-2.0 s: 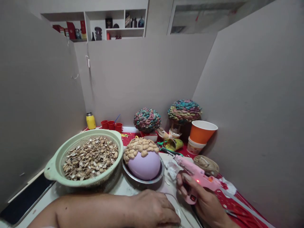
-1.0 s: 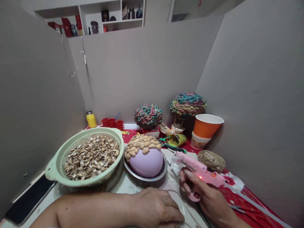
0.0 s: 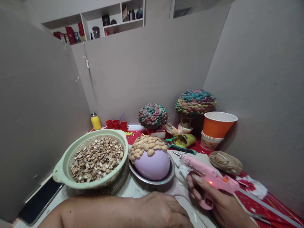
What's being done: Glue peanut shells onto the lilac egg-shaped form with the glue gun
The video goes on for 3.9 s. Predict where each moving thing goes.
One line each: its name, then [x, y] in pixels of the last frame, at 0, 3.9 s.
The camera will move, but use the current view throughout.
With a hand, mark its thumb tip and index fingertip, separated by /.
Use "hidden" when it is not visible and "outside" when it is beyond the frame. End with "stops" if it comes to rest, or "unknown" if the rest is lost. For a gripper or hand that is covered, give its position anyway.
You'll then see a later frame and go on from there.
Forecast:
pink glue gun: [209, 177] [214, 184]
right hand: [195, 176]/[188, 187] [200, 194]/[190, 194]

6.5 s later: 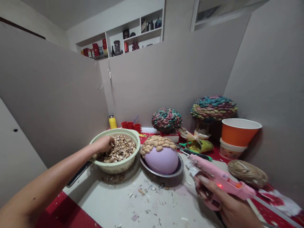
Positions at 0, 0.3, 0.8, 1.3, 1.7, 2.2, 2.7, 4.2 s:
pink glue gun: [219, 179] [218, 180] [219, 180] [219, 184] [214, 184] [215, 183] [218, 183] [220, 187]
right hand: [199, 176]/[199, 189] [199, 179]/[196, 187] [201, 180]/[199, 189] [199, 183]/[199, 194] [196, 183]/[196, 191] [197, 182]/[196, 191] [199, 183]/[197, 192] [200, 187]/[199, 196]

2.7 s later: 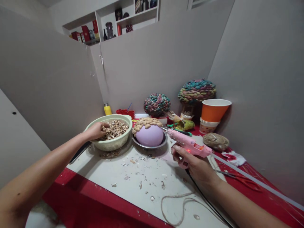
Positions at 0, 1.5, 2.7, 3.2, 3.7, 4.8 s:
pink glue gun: [188, 144] [188, 145] [189, 143] [191, 145] [181, 149] [180, 147]
left hand: [109, 132]/[110, 129] [111, 134]/[110, 133] [109, 128]/[109, 125] [105, 130]/[105, 127] [129, 198]/[136, 185] [134, 186]/[137, 186]
right hand: [174, 145]/[174, 154] [174, 146]/[174, 155] [175, 144]/[173, 152] [175, 145]/[175, 155] [169, 152]/[174, 160] [169, 151]/[175, 156]

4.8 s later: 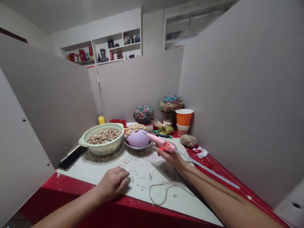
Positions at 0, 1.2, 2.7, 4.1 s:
left hand: [128, 179]/[131, 180] [128, 180]/[131, 181] [97, 141]/[97, 138] [107, 138]/[107, 135]

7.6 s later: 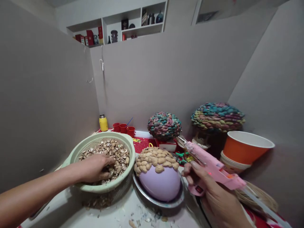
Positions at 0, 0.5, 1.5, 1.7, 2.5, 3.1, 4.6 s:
pink glue gun: [210, 166] [206, 175] [206, 176] [202, 176] [203, 180] [205, 193] [205, 190]
peanut shell: hidden hidden hidden hidden [117, 158] [165, 185] [172, 179]
left hand: [109, 175]/[114, 170] [124, 162]/[123, 163] [118, 162]/[123, 163] [115, 158]/[119, 158] [117, 162]/[121, 159] [164, 190]/[161, 190] [174, 183]/[168, 172]
right hand: [190, 165]/[187, 168] [185, 171]/[184, 177] [185, 175]/[181, 184] [181, 177]/[182, 186] [182, 179]/[181, 185] [184, 191]/[181, 209] [189, 184]/[177, 201]

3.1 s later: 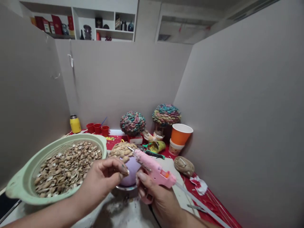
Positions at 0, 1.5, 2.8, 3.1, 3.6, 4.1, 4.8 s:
pink glue gun: [153, 170] [154, 168] [167, 164] [164, 175] [155, 182] [152, 183] [153, 183]
peanut shell: [126, 172] [132, 165] [125, 158] [126, 159] [125, 162] stops
left hand: [126, 175]/[124, 176] [133, 168]/[130, 161] [124, 157]/[122, 152] [125, 159]/[124, 153] [126, 161]/[124, 151] [126, 162]/[124, 152] [127, 163]/[123, 151]
right hand: [140, 172]/[139, 187] [143, 166]/[137, 182] [160, 170]/[149, 168] [158, 182]/[149, 181] [154, 196]/[152, 188] [148, 194]/[153, 188] [150, 191]/[156, 189]

